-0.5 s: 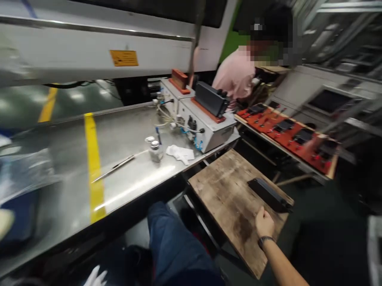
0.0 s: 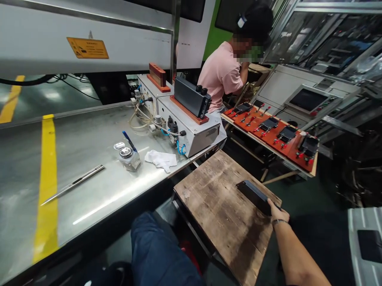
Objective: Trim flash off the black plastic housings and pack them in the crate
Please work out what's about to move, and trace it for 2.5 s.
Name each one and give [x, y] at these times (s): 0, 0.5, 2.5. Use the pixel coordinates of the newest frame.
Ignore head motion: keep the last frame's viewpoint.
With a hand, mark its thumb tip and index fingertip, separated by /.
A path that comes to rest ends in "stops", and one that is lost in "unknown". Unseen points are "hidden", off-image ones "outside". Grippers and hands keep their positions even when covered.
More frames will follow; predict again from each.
black plastic housing: [257, 196] [192, 215] outside
slim metal trimming knife: [74, 184] [74, 184] outside
right hand: [272, 193]/[277, 196] [202, 205]/[209, 201] outside

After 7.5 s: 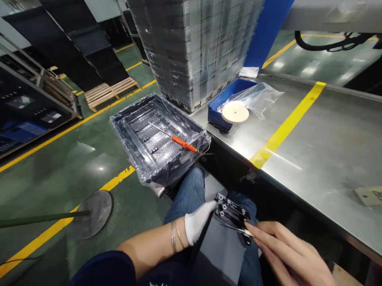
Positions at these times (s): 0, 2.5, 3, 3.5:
black plastic housing: [224, 242] hidden hidden [219, 205]
slim metal trimming knife: [246, 233] hidden hidden [255, 199]

